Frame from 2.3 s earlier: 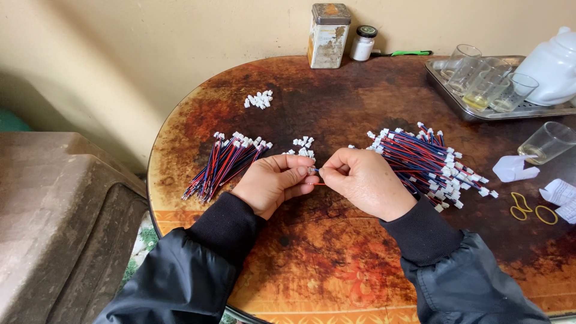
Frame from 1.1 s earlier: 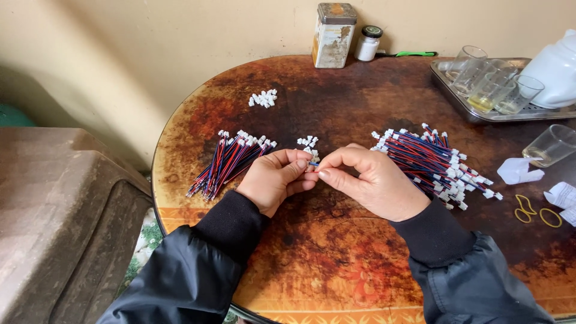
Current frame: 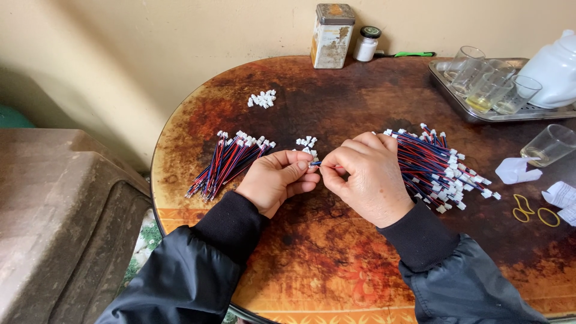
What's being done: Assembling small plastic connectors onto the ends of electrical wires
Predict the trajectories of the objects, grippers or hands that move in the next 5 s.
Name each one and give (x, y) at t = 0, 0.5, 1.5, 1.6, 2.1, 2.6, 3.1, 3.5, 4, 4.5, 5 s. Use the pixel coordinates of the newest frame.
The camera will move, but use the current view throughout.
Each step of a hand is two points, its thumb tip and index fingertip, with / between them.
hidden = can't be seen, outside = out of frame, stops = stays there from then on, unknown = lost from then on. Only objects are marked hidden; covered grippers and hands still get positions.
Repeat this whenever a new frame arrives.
red, blue and black wire set: (318, 165) (317, 165) (316, 164) (316, 163) (400, 147) hidden hidden hidden hidden hidden hidden
red, blue and black wire set: hidden hidden hidden hidden hidden hidden (279, 130) (327, 149) (328, 159) (335, 154) (317, 172)
left hand: (307, 161)/(312, 160) (307, 162)/(312, 160) (308, 161)/(313, 160) (310, 162)/(315, 160) (244, 152)/(233, 151) (234, 153)/(227, 169) (271, 137)/(272, 136) (327, 157)/(334, 159) (323, 162)/(327, 168) (304, 164)/(307, 167) (311, 169)/(313, 172)
right hand: (328, 165)/(332, 175) (328, 164)/(333, 175) (323, 161)/(326, 173) (323, 162)/(327, 174) (400, 150)/(404, 147) (406, 152)/(417, 159) (332, 137)/(329, 122) (334, 139)/(329, 144) (332, 157)/(324, 151) (365, 146)/(363, 142) (320, 169)/(318, 173)

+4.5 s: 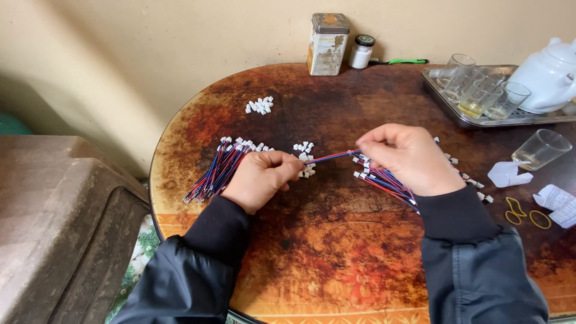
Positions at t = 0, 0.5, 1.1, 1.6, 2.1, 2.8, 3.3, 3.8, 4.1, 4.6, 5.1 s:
red, blue and black wire set: (331, 157) (314, 175) (315, 165) (312, 164) (314, 172) (330, 166) (323, 177) (320, 179) (317, 179) stops
left hand: (301, 167)/(304, 170) (308, 172)/(310, 175) (303, 164)/(305, 168) (303, 165)/(303, 170) (304, 161)/(306, 166) (312, 175)/(310, 174) (303, 168)/(309, 164) (300, 163)/(306, 163) (301, 160)/(305, 161) (305, 163)/(304, 170) (298, 159)/(303, 166)
right hand: (361, 149)/(358, 145) (317, 172)/(315, 176) (327, 162)/(325, 172) (323, 162)/(319, 167) (320, 162)/(320, 169) (337, 158)/(333, 162) (329, 167)/(325, 174) (325, 171)/(322, 178) (323, 172)/(321, 179) (324, 170)/(322, 176) (319, 172)/(320, 179)

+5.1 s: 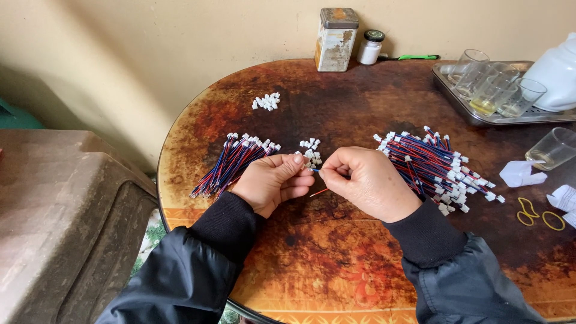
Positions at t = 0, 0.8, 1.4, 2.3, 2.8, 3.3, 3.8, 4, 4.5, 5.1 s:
red, blue and black wire set: (320, 178) (321, 177) (322, 178) (319, 179) (319, 178) (318, 181) (329, 170) (323, 170) (317, 166) (317, 167)
left hand: (304, 157)/(308, 164) (306, 160)/(313, 161) (307, 163)/(313, 163) (307, 165)/(313, 165) (310, 165)/(315, 164) (313, 167)/(317, 165) (303, 159)/(309, 159) (305, 160)/(310, 160) stops
right hand: (324, 170)/(326, 177) (327, 168)/(330, 177) (330, 169)/(332, 177) (325, 168)/(326, 176) (326, 169)/(323, 176) (323, 172)/(321, 175) (319, 172)/(314, 168) (319, 173)/(317, 172) (322, 166)/(328, 173) (324, 166)/(330, 175)

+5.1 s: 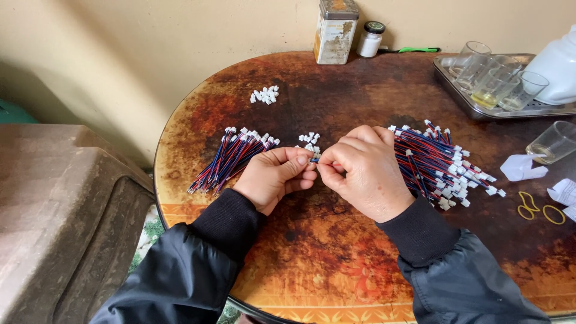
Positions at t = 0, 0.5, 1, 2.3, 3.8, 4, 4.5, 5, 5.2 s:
red, blue and black wire set: hidden hidden hidden (265, 138) (318, 162) (319, 161) (319, 157) (318, 157) (319, 163)
left hand: (307, 156)/(313, 157) (309, 159)/(314, 158) (221, 140)/(220, 141) (256, 148)/(250, 150) (311, 163)/(314, 163) (313, 162)/(314, 161) (308, 156)/(308, 160) (308, 155)/(309, 158) (313, 153)/(315, 158)
right hand: (325, 160)/(330, 169) (321, 161)/(326, 170) (391, 144)/(395, 147) (351, 142)/(349, 138) (324, 159)/(320, 160) (327, 157)/(322, 162) (328, 155)/(325, 161) stops

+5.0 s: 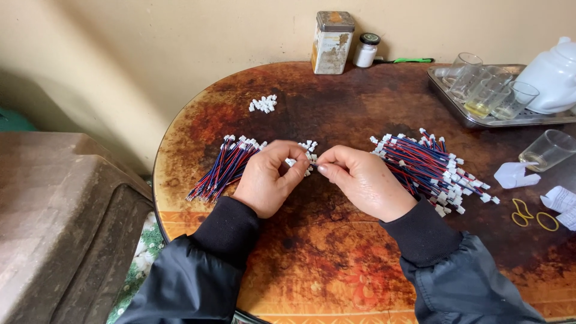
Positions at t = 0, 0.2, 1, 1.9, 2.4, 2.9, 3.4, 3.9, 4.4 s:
red, blue and black wire set: (316, 164) (317, 170) (334, 161) (325, 168) (318, 177) stops
small white plastic connector: hidden hidden hidden (298, 153) (307, 163) (311, 166) stops
left hand: (306, 163)/(306, 165) (311, 161)/(312, 165) (311, 173)/(312, 170) (296, 152)/(301, 149) (302, 160)/(307, 161) (306, 166)/(310, 163) (309, 171)/(314, 165) (305, 165)/(311, 165) (306, 166)/(313, 165)
right hand: (324, 164)/(317, 166) (322, 161)/(319, 167) (341, 154)/(337, 156) (335, 160)/(329, 164) (324, 173)/(322, 179) (327, 169)/(324, 175) (328, 168)/(327, 173) (325, 172)/(323, 179) (325, 171)/(324, 178)

